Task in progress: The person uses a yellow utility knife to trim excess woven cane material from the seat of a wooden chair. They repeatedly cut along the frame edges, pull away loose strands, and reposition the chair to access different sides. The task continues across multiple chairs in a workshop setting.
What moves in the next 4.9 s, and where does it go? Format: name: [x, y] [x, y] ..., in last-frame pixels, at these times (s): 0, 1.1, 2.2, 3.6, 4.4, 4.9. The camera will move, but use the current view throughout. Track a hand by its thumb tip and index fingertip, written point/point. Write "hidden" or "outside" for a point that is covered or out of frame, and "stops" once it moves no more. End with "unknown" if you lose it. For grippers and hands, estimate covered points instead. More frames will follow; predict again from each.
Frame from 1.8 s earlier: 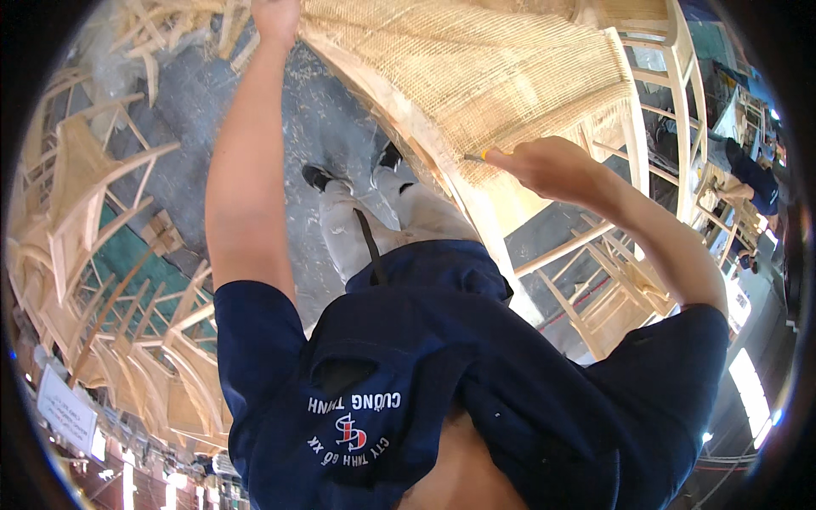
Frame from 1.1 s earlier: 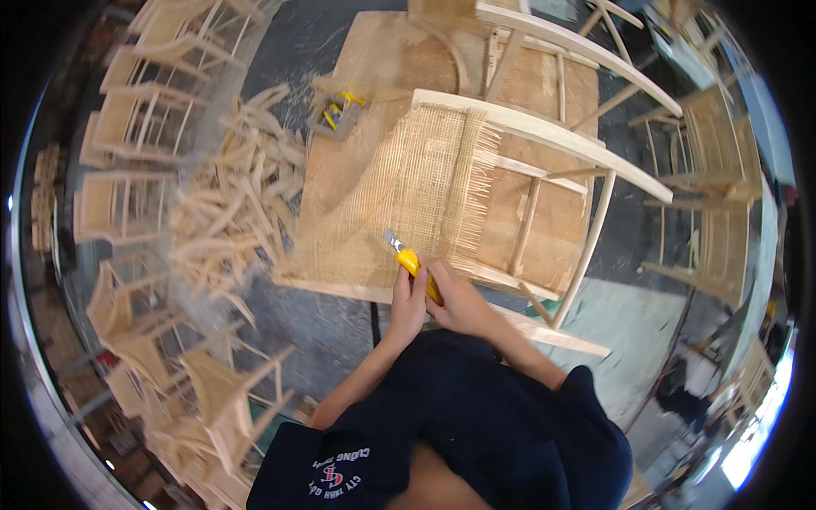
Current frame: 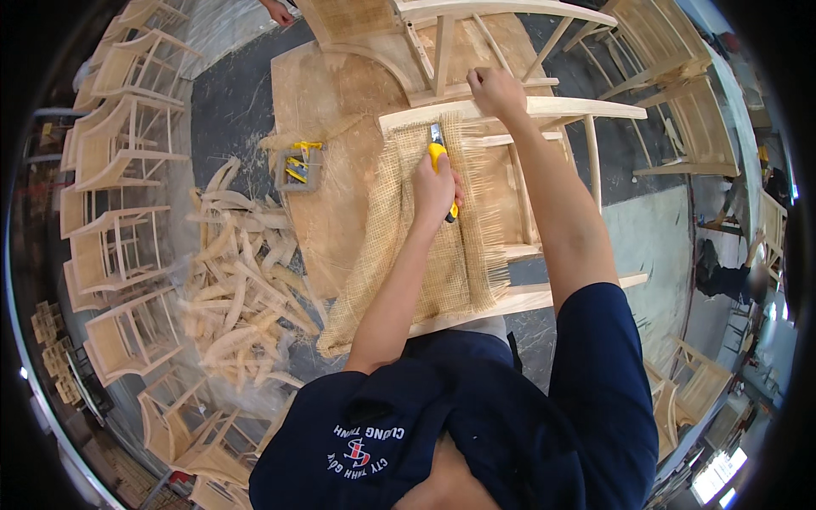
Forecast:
yellow utility knife: [440, 163] [428, 161] [437, 186] [457, 255] [458, 285] [461, 303]
left hand: [445, 152]/[450, 165] [430, 141]/[440, 162] [447, 169]/[444, 190] [463, 257]/[454, 266] [466, 287]/[455, 296] [467, 308]/[456, 315]

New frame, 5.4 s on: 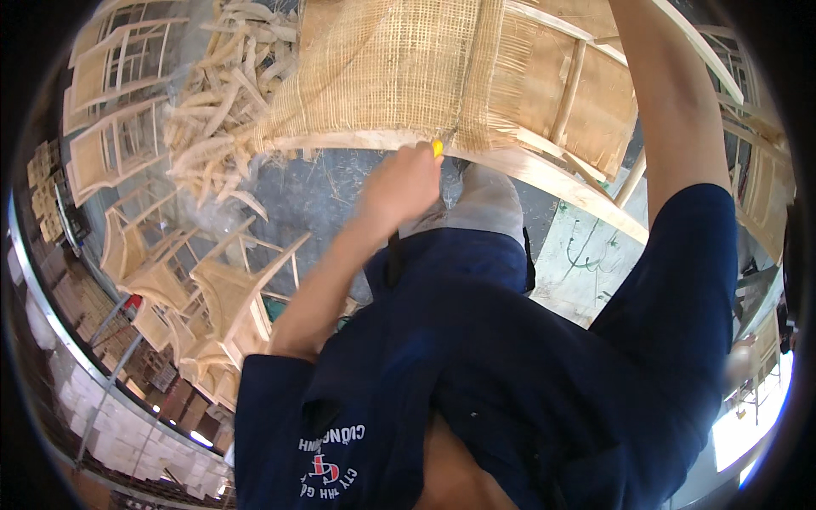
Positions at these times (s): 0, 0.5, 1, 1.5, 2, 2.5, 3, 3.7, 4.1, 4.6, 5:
yellow utility knife: [436, 149] [442, 120] [350, 116] [353, 109] [329, 160] [288, 268] [238, 196] [261, 92] [331, 122] [317, 281] [247, 212]
straight frayed cane strip: [493, 54] [493, 54] [515, 33] [584, 80] [607, 134] hidden hidden hidden hidden hidden hidden
left hand: [439, 157]/[422, 163] [427, 139]/[411, 136] [356, 119]/[353, 128] [358, 112]/[355, 118] [336, 161]/[338, 168] [297, 247]/[301, 258] [242, 179]/[248, 184] [238, 93]/[255, 89] [303, 22]/[329, 32] outside/[444, 25] [370, 15]/[392, 52]

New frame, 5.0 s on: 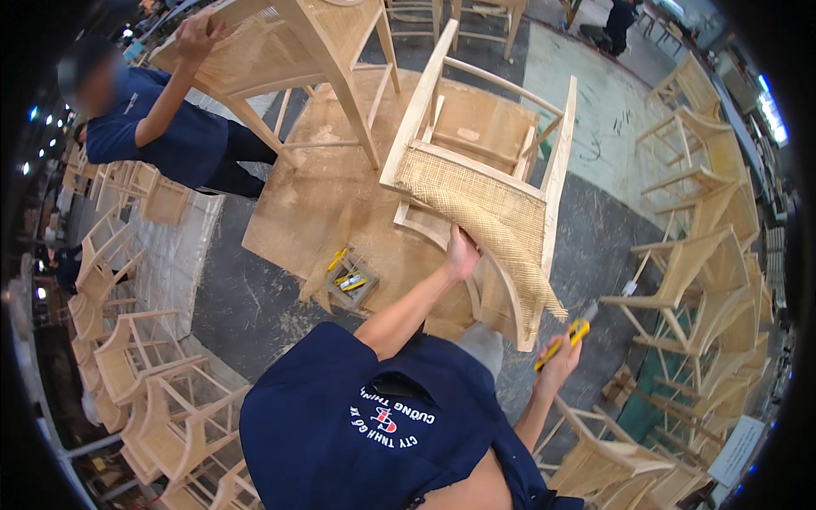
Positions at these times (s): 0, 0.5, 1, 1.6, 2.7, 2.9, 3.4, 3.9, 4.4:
yellow utility knife: [570, 338] [436, 207] [408, 189] [406, 182] [404, 193] [404, 194] [397, 213] [408, 209] [407, 196]
left hand: [455, 212]/[483, 212] [395, 147]/[391, 154] [424, 124]/[408, 125] [423, 123]/[407, 125] [421, 121]/[417, 115] [421, 122]/[417, 115] [420, 122]/[416, 117] [423, 121]/[419, 118] [415, 123]/[408, 119]
right hand: [567, 335]/[568, 324] [430, 216]/[441, 199] [403, 199]/[418, 182] [404, 195]/[415, 181] [401, 208]/[414, 191] [400, 212]/[414, 195] [398, 230]/[409, 215] [412, 224]/[412, 207] [424, 204]/[414, 195]

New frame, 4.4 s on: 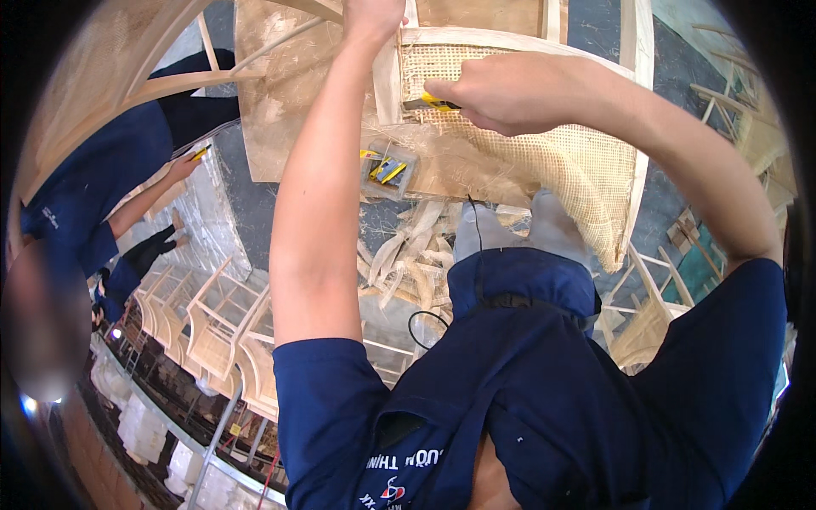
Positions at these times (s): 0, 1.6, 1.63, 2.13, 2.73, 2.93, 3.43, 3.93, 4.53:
yellow utility knife: [437, 101] [631, 289] [631, 286] [627, 221] [622, 224] [631, 233] [637, 251] [651, 255] [646, 262]
curved woven cane strip: [548, 159] [548, 231] [550, 242] [397, 313] hidden hidden hidden hidden hidden
left hand: outside [500, 156]/[484, 121] [495, 169]/[481, 131] [320, 339]/[289, 322] [480, 307]/[470, 304] [510, 251]/[506, 241] [603, 253]/[616, 239] [600, 286]/[613, 280] [620, 272]/[617, 259]
right hand: [472, 110]/[449, 93] [633, 279]/[628, 282] [632, 278]/[627, 281] [605, 229]/[621, 219] [604, 240]/[620, 221] [611, 245]/[626, 230] [622, 255]/[630, 248] [645, 250]/[644, 249] [637, 261]/[641, 251]

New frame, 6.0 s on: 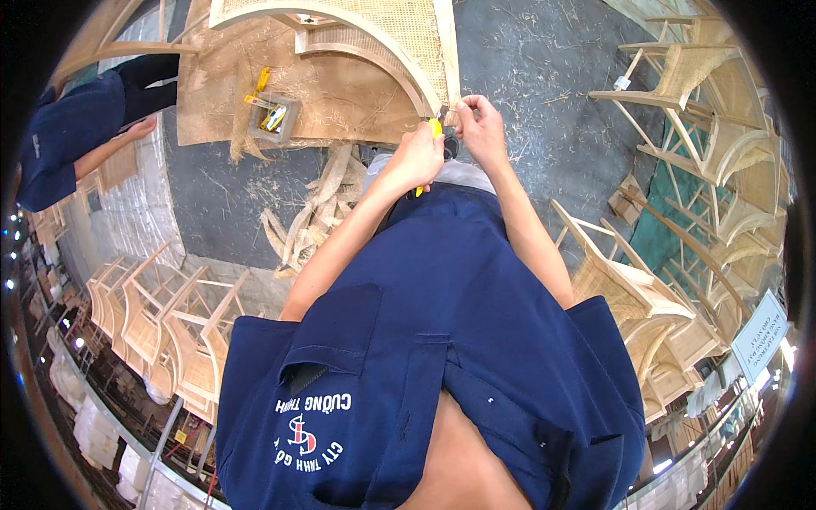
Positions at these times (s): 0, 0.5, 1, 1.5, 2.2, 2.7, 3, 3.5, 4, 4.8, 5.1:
yellow utility knife: [432, 135] [338, 162] [345, 161] [343, 154] [344, 152] [340, 151] [337, 148] [339, 148] [323, 138] [298, 123] [285, 117]
left hand: [445, 136]/[435, 145] [343, 160]/[334, 166] [352, 160]/[348, 169] [352, 153]/[344, 157] [351, 150]/[346, 156] [347, 150]/[342, 156] [344, 147]/[339, 151] [345, 146]/[341, 151] [330, 137]/[328, 143] [302, 120]/[299, 121] [288, 115]/[289, 117]
right hand: [460, 101]/[458, 104] [476, 119]/[461, 88] [477, 115]/[454, 103] [475, 119]/[449, 104] [451, 112]/[452, 107] [456, 112]/[465, 96] [447, 98]/[460, 86] [449, 97]/[465, 86] [467, 63]/[477, 32] [407, 29]/outside [413, 9]/outside

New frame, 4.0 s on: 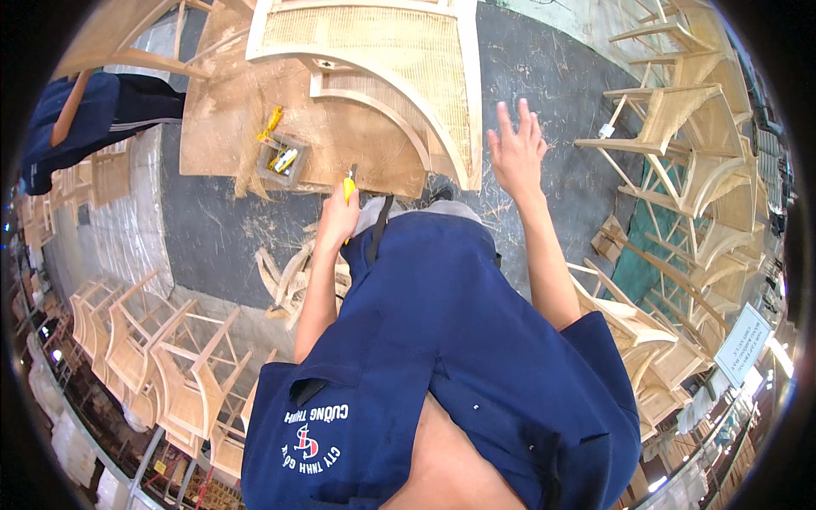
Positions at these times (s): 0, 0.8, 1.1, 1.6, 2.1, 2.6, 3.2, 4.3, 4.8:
yellow utility knife: [348, 190] [321, 170] [308, 162] [313, 169] [330, 184] [314, 190] [299, 186] [331, 97] [329, 28]
left hand: [356, 189]/[352, 194] [327, 169]/[321, 169] [313, 162]/[311, 163] [319, 167]/[316, 172] [338, 180]/[336, 186] [320, 187]/[317, 194] [304, 183]/[302, 189] [305, 95]/[300, 81] [262, 19]/[270, 31]
right hand: [489, 132]/[501, 104] [438, 93]/[447, 64] [444, 73]/[449, 52] [462, 53]/[474, 36] [487, 29]/[514, 28] [399, 30]/[401, 26] [309, 7]/outside [334, 118]/[336, 86] [339, 38]/[325, 20]

